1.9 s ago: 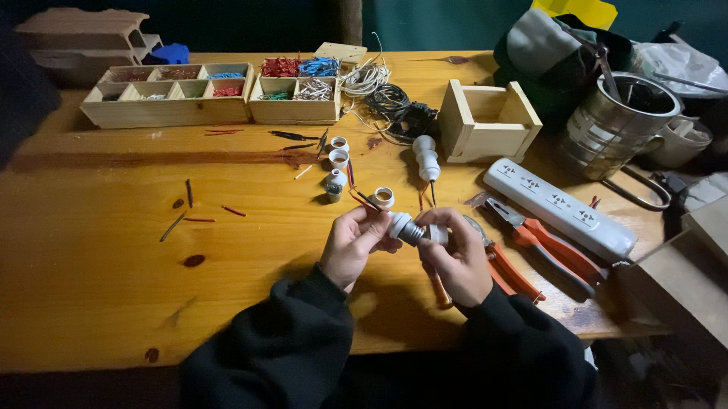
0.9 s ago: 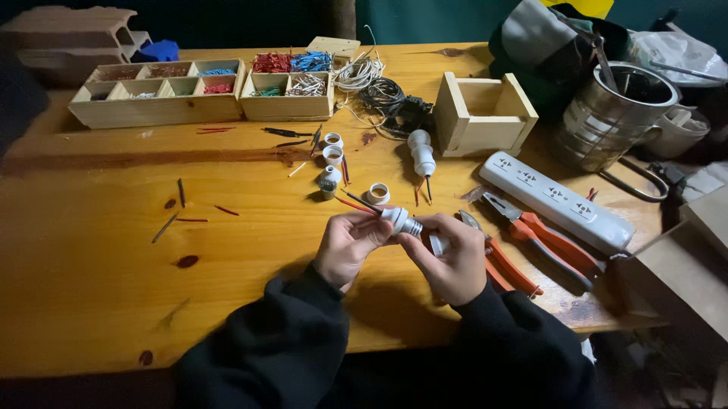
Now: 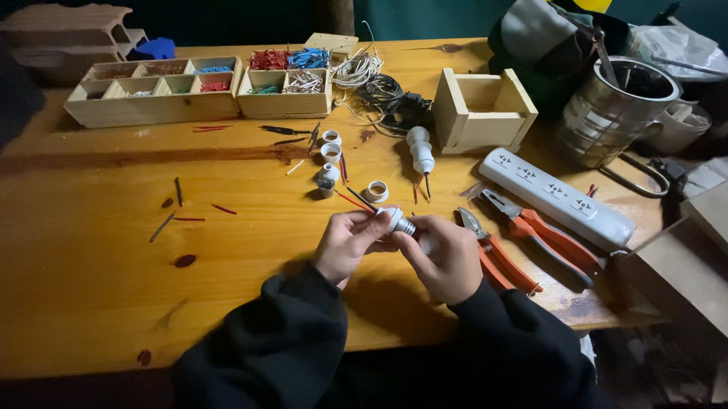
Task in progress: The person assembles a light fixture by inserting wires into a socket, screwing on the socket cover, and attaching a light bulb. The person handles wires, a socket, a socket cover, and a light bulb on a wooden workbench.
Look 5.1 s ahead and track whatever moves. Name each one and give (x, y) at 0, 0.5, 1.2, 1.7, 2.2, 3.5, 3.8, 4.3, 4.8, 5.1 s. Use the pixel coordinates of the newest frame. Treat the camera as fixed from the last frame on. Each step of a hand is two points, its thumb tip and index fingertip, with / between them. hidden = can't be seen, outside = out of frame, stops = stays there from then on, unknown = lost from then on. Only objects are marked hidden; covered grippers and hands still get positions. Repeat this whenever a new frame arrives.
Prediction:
white plastic socket cover: (427, 242) (426, 249) (425, 247) (435, 233) (408, 220) (402, 226) (406, 234) (405, 229) (407, 234) (401, 224)
left hand: (394, 211)/(399, 220) (385, 212)/(391, 233) (390, 209)/(393, 228) (382, 204)/(391, 218) (381, 203)/(390, 216) (389, 215)/(389, 218) (396, 221)/(398, 214) (394, 217)/(393, 230) (392, 223)/(403, 225) (385, 211)/(395, 207)
right hand: (398, 236)/(408, 226) (391, 243)/(403, 224) (394, 242)/(403, 223) (436, 244)/(424, 219) (401, 233)/(409, 197) (391, 243)/(408, 210) (409, 230)/(403, 242) (403, 234)/(403, 233) (401, 236)/(403, 255) (391, 239)/(398, 223)

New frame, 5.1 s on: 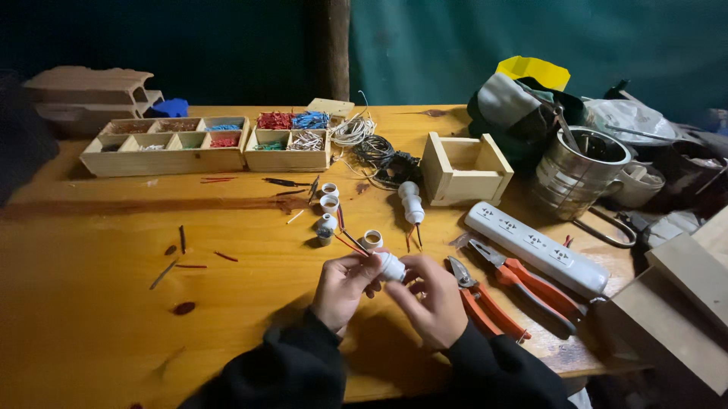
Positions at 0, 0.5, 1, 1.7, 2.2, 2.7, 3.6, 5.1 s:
left hand: (379, 259)/(388, 255) (380, 260)/(389, 259) (389, 262)/(388, 279) (385, 260)/(387, 274) (384, 264)/(389, 276) (381, 258)/(388, 263) (383, 257)/(389, 261) (384, 257)/(411, 260)
right hand: (386, 285)/(392, 270) (383, 287)/(389, 275) (403, 266)/(381, 300) (407, 263)/(385, 286) (400, 279)/(379, 288) (406, 273)/(395, 267) (381, 285)/(390, 264) (393, 277)/(377, 297)

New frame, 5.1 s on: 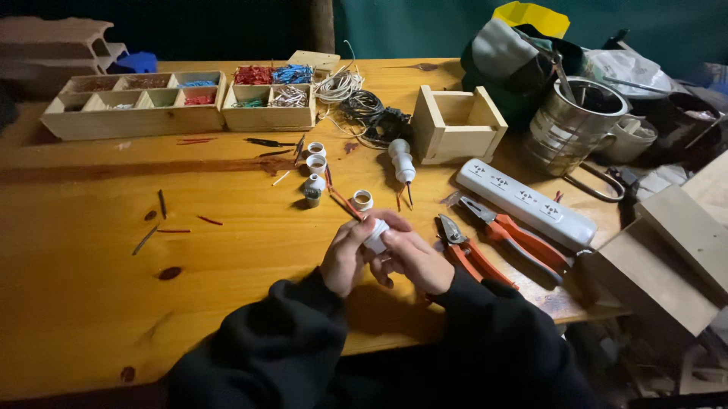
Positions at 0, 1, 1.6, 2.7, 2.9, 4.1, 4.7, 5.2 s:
white socket with red and black wires: (374, 232) (368, 247) (371, 232) (376, 221) stops
white plastic socket cover: (381, 240) (376, 252) (381, 237) (388, 225) stops
left hand: (373, 214)/(401, 217) (373, 223)/(397, 213) (366, 203)/(388, 197) (384, 219)/(380, 222) (379, 219)/(375, 220) (373, 215)/(369, 215) (376, 215)/(373, 207) (379, 219)/(374, 206)
right hand: (383, 234)/(367, 256) (363, 261)/(381, 253) (370, 246)/(380, 223) (380, 239)/(388, 215) (383, 236)/(386, 212) (379, 236)/(387, 208) (376, 234)/(389, 208) (388, 221)/(382, 210)

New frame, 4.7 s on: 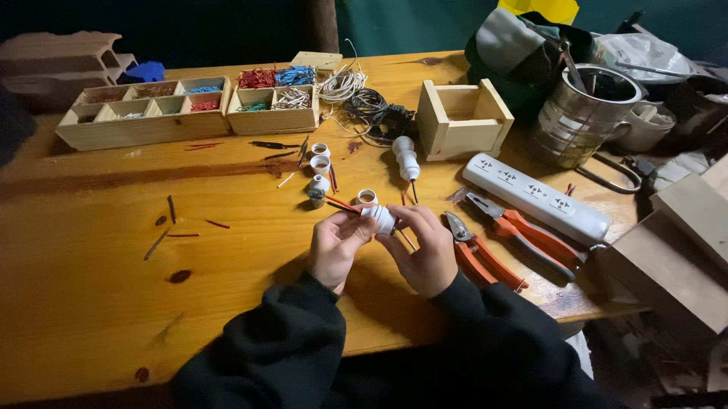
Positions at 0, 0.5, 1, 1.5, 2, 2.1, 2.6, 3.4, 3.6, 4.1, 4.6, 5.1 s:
right hand: (379, 234)/(391, 207) (391, 221)/(385, 209) (375, 236)/(386, 203) (373, 243)/(393, 202) (377, 238)/(391, 197) (375, 238)/(389, 196) (382, 235)/(389, 210) (383, 237)/(392, 211) (377, 239)/(392, 210) (380, 239)/(390, 204) (383, 234)/(392, 210) (386, 236)/(389, 211)

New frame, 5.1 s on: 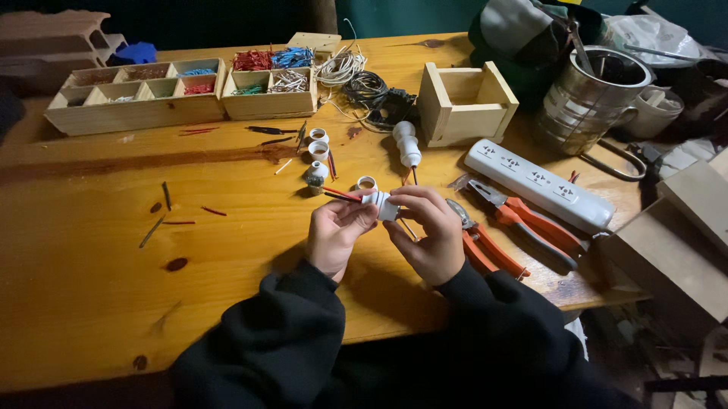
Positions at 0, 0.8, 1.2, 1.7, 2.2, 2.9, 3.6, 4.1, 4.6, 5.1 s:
left hand: (379, 207)/(373, 192) (381, 208)/(376, 193) (373, 201)/(371, 207) (374, 200)/(369, 209) (380, 200)/(373, 202) (377, 204)/(368, 202) (374, 203)/(371, 211) (387, 206)/(382, 208) (383, 207)/(377, 215) (384, 204)/(377, 209)

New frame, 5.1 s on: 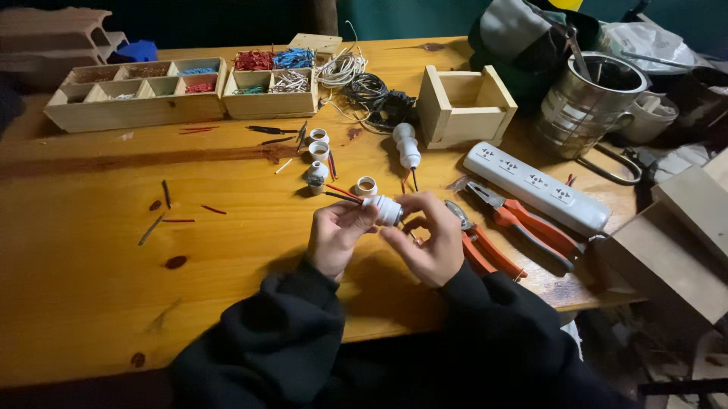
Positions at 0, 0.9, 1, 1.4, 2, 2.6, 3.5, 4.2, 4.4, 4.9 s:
white plastic socket cover: (390, 212) (391, 217) (391, 217) (391, 219) (389, 216) (394, 222) stops
left hand: (385, 204)/(377, 209) (383, 206)/(379, 212) (383, 209)/(378, 215) (382, 209)/(381, 214) (388, 210)/(384, 207) (392, 219)/(388, 206) (399, 227)/(398, 207) (387, 220)/(387, 202) (384, 216)/(383, 199) (388, 222)/(390, 211)
right hand: (382, 228)/(398, 200) (381, 229)/(398, 203) (380, 231)/(394, 211) (381, 230)/(394, 208) (380, 231)/(392, 205) (394, 223)/(390, 229) (387, 231)/(380, 243) (390, 226)/(384, 222) (392, 224)/(378, 226) (383, 229)/(377, 240)

